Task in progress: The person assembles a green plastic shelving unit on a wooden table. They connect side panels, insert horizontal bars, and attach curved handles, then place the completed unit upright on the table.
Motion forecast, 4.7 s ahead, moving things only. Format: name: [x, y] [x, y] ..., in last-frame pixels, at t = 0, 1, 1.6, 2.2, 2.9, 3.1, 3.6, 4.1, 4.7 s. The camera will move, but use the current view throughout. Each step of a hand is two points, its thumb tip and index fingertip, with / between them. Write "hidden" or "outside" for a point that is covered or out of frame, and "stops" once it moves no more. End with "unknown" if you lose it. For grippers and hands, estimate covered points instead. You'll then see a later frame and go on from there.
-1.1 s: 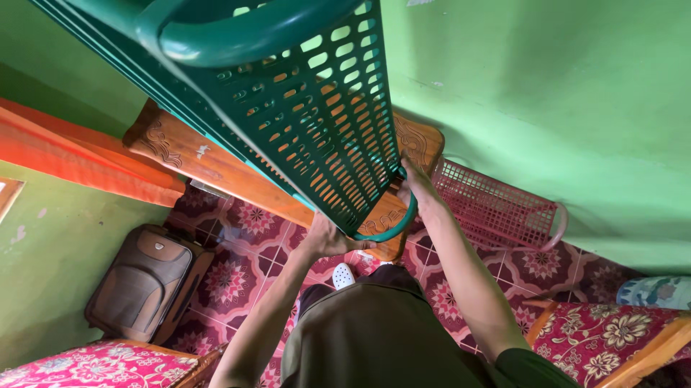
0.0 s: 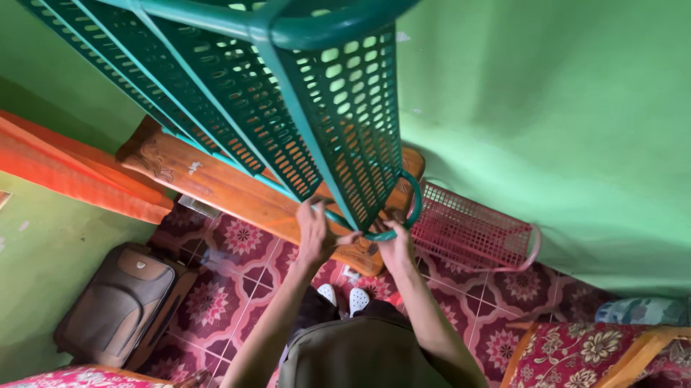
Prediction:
green plastic shelving unit: [281, 97] [271, 83] [264, 74] [281, 73] [266, 82] [270, 89] [268, 94] [289, 102] [275, 55]
left hand: [357, 235]/[329, 203] [338, 197]/[331, 199] [296, 210]/[273, 181] [336, 190]/[337, 181] [285, 171]/[282, 165] [302, 183]/[301, 174] [312, 188]/[320, 188] [270, 174]/[264, 170] [244, 125]/[251, 128]
right hand: [385, 220]/[388, 207] [347, 211]/[361, 205] [370, 206]/[377, 208] [351, 177]/[350, 173] [369, 162]/[367, 169] [371, 167]/[369, 177] [370, 165]/[375, 170] [352, 210]/[375, 207] [345, 158]/[357, 158]

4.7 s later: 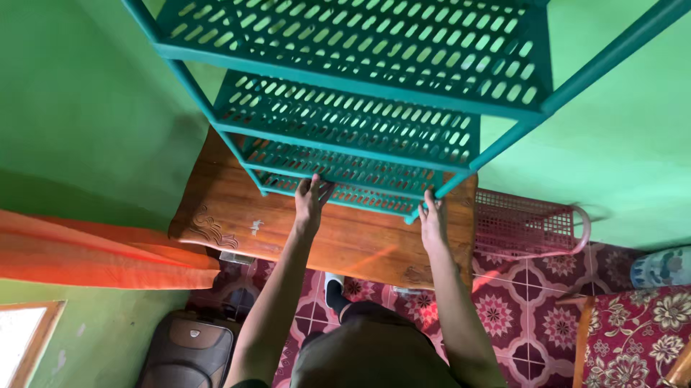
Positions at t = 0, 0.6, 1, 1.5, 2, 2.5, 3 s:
green plastic shelving unit: [351, 102] [346, 84] [352, 83] [348, 92] [345, 111] stops
left hand: [316, 175]/[322, 175] [311, 152]/[316, 152] [310, 153]/[316, 154] [311, 166]/[313, 157] [297, 231]/[289, 218] [302, 274]/[285, 230] [329, 320]/[346, 294]
right hand: [429, 188]/[433, 183] [420, 170]/[427, 167] [420, 173]/[428, 171] [413, 182]/[427, 187] [331, 238]/[343, 224] [337, 270]/[357, 241] [426, 282]/[432, 285]

